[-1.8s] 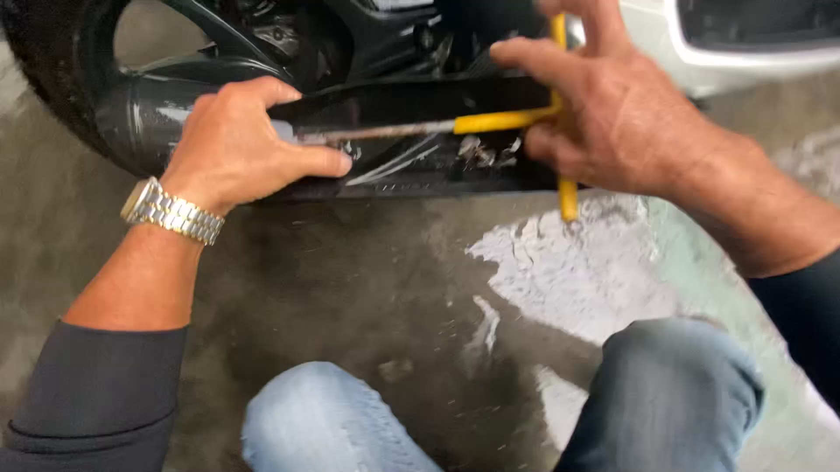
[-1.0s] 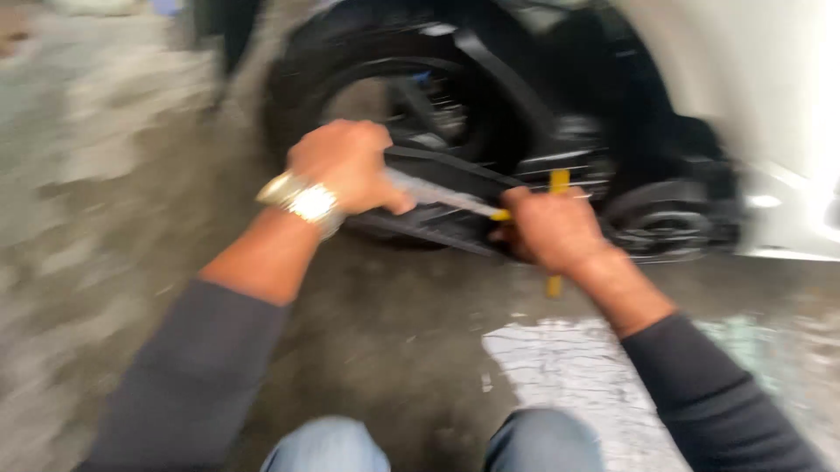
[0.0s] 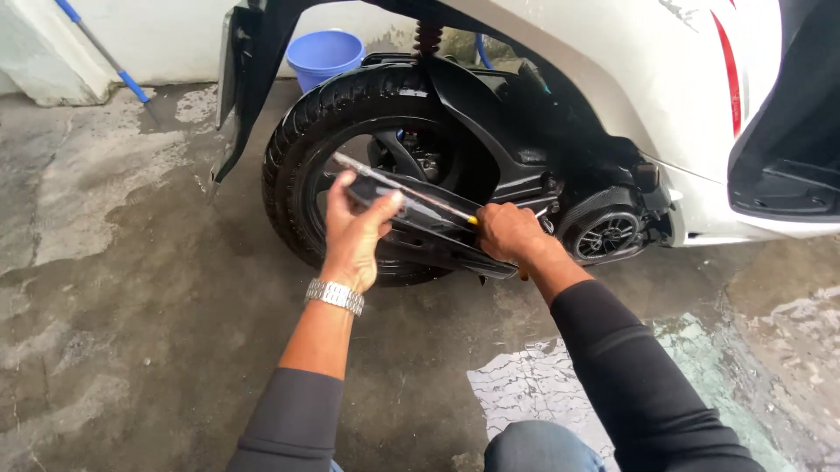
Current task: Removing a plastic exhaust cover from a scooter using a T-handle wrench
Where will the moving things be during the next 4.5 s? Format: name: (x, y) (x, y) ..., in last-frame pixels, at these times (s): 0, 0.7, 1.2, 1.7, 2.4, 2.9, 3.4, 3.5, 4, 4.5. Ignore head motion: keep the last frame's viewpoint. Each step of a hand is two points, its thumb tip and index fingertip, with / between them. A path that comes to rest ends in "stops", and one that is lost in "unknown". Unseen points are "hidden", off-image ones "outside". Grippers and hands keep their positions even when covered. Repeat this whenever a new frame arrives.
yellow T-handle wrench: (459, 214) (485, 222) (517, 229) (490, 248) (508, 235) (491, 185) (466, 210) (457, 215) (467, 211) (444, 213)
black plastic exhaust cover: (427, 227) (441, 229) (439, 228) (440, 232) (449, 235) (449, 235) (438, 253) (434, 257) (437, 260) (419, 239)
left hand: (405, 198)/(356, 173) (370, 210)/(346, 182) (340, 199)/(338, 172) (352, 206)/(349, 182) (355, 171)/(373, 195) (406, 156)/(366, 195) (394, 221)/(367, 234) (388, 236)/(367, 244) (383, 243)/(371, 236) (359, 202)/(341, 212)
right hand: (486, 239)/(483, 228) (504, 238)/(502, 234) (522, 266)/(532, 261) (500, 269)/(511, 263) (528, 259)/(541, 265) (502, 209)/(519, 207) (481, 236)/(491, 232) (473, 242)/(481, 237) (475, 236)/(489, 236) (448, 237)/(455, 234)

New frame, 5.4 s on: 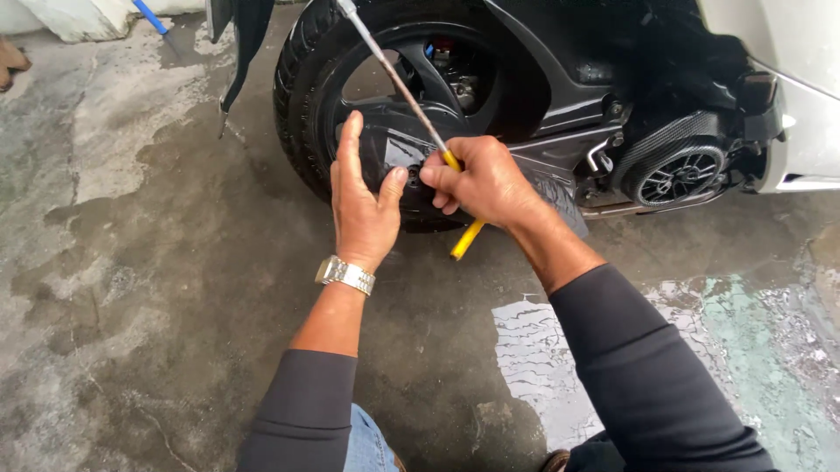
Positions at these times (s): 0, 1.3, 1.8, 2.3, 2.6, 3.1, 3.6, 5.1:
black plastic exhaust cover: (453, 177) (480, 184) (501, 179) (500, 178) (494, 177) (484, 177) stops
left hand: (401, 164)/(350, 111) (419, 186)/(417, 173) (425, 177)/(416, 168) (428, 177)/(426, 168) (427, 179)/(420, 170) (427, 185)/(429, 175) (423, 182)/(420, 177) (422, 175)/(423, 171)
right hand: (425, 173)/(427, 178) (430, 166)/(438, 167) stops

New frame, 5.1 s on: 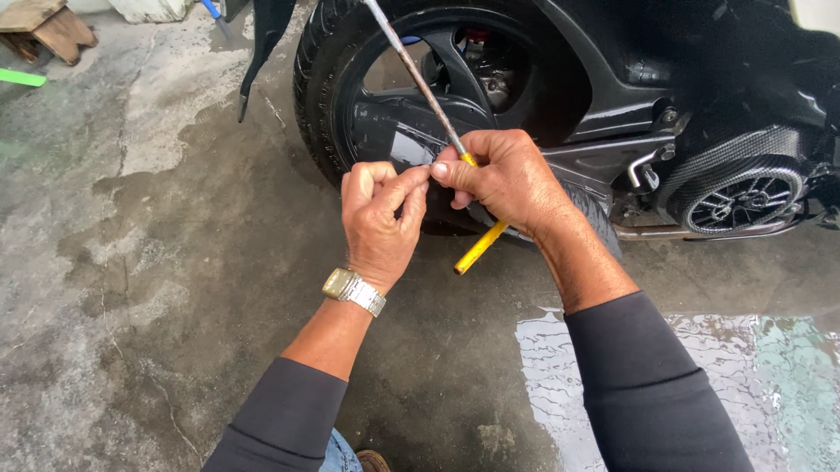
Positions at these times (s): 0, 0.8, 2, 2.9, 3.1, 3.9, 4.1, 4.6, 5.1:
yellow T-handle wrench: (459, 146) (460, 146) (461, 146) (460, 148) (465, 146) (451, 161) (468, 158) (474, 167) (467, 165)
black plastic exhaust cover: (492, 181) (490, 181) (492, 185) (491, 184) (490, 182) (472, 186) (472, 181) (466, 178) (472, 189)
small silver bolt: hidden hidden hidden hidden hidden hidden hidden (459, 198) (442, 187)
left hand: (420, 176)/(421, 173) (420, 171)/(414, 169) (425, 176)/(419, 174) (422, 179)/(422, 177) (425, 179)/(425, 177) (438, 188)/(421, 166) (438, 188)/(421, 174) (426, 180)/(426, 172) (417, 172)/(413, 171)
right hand: (431, 170)/(441, 168) (432, 170)/(442, 168) (434, 169)/(444, 166) (431, 169)/(446, 167) (432, 162)/(445, 169) (441, 191)/(436, 184) (453, 185)/(451, 177) (460, 185)/(461, 187) (450, 181)/(451, 179)

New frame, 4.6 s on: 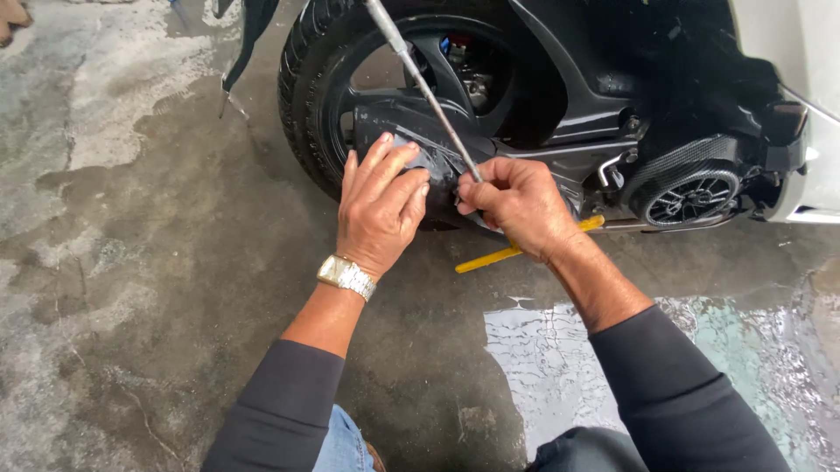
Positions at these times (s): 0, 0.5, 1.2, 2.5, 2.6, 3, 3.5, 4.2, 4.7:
yellow T-handle wrench: (472, 170) (465, 168) (468, 158) (463, 164) (465, 161) (461, 161) (461, 169) (501, 210) (485, 304)
black plastic exhaust cover: (466, 181) (472, 190) (482, 194) (475, 193) (482, 191) (465, 189) (443, 180) (456, 196) (469, 196)
small silver bolt: (459, 199) (443, 189) (438, 179) (422, 179) stops
left hand: (429, 183)/(428, 175) (421, 175)/(417, 174) (429, 182)/(424, 159) (362, 163)/(368, 144) (422, 192)/(398, 139) (419, 174)/(405, 144) (414, 190)/(409, 158) (416, 191)/(415, 155) (414, 191)/(414, 162)
right hand: (460, 187)/(460, 188) (450, 183)/(451, 181) (453, 169)/(459, 159) (449, 175)/(454, 158) (449, 175)/(455, 157) (432, 180)/(451, 160) (423, 181)/(455, 162) (492, 219)/(497, 191) (490, 319)/(482, 292)

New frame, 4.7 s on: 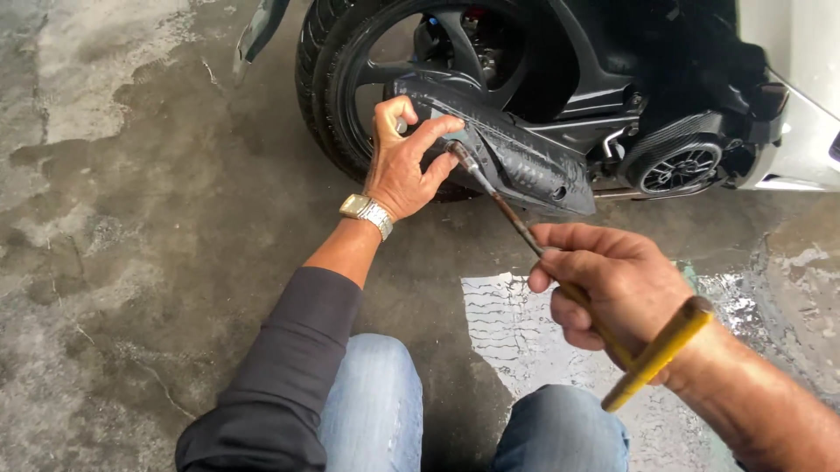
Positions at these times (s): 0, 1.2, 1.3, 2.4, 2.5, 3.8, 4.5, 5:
yellow T-handle wrench: (538, 249) (532, 229) (537, 233) (528, 284) (514, 297) (521, 245) (524, 253) (507, 259)
left hand: (453, 156)/(457, 129) (459, 162)/(461, 140) (459, 160)/(458, 141) (450, 157)/(456, 146) (452, 162)/(455, 147) (454, 158)/(459, 140) (446, 155)/(454, 142) (457, 155)/(463, 151)
right hand: (545, 260)/(533, 240) (526, 217)/(515, 214) (533, 212)/(509, 214) (530, 378)/(543, 341) (534, 346)/(571, 280) (583, 280)/(664, 296) (590, 256)/(608, 252) (634, 343)/(646, 358)

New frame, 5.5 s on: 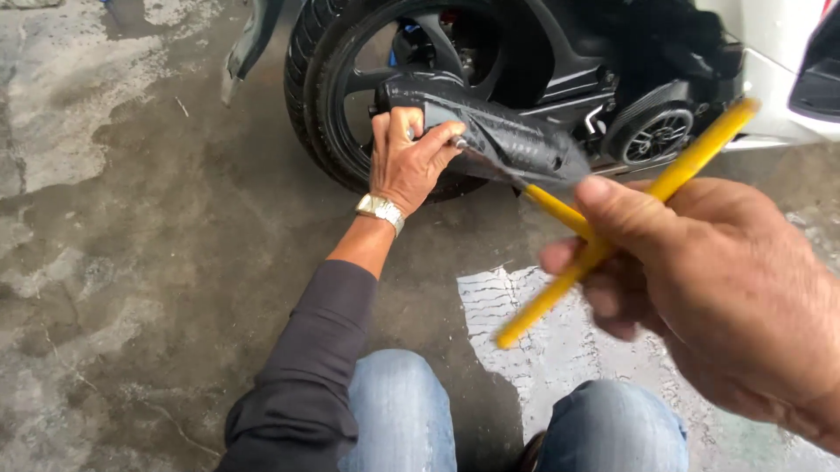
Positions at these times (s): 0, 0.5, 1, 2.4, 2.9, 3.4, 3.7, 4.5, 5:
yellow T-handle wrench: (537, 194) (524, 211) (525, 224) (544, 223) (558, 198) (591, 232) (578, 207) (547, 208) (595, 207)
black plastic exhaust cover: (505, 144) (507, 144) (502, 148) (505, 148) (507, 148) (501, 153) (509, 163) (504, 159) (506, 152)
left hand: (454, 141)/(460, 130) (450, 139)/(462, 133) (457, 139)/(462, 132) (460, 143)/(462, 132) (470, 147)/(471, 137) (473, 151)/(461, 142) (474, 148)/(466, 137) (469, 146)/(468, 140) (452, 174)/(473, 111)
right hand: (598, 264)/(638, 252) (596, 239)/(592, 186) (621, 286)/(637, 208) (619, 280)/(635, 159) (541, 193)/(538, 216) (659, 285)/(567, 255) (580, 283)/(585, 243) (523, 272)/(533, 270) (607, 238)/(563, 219)

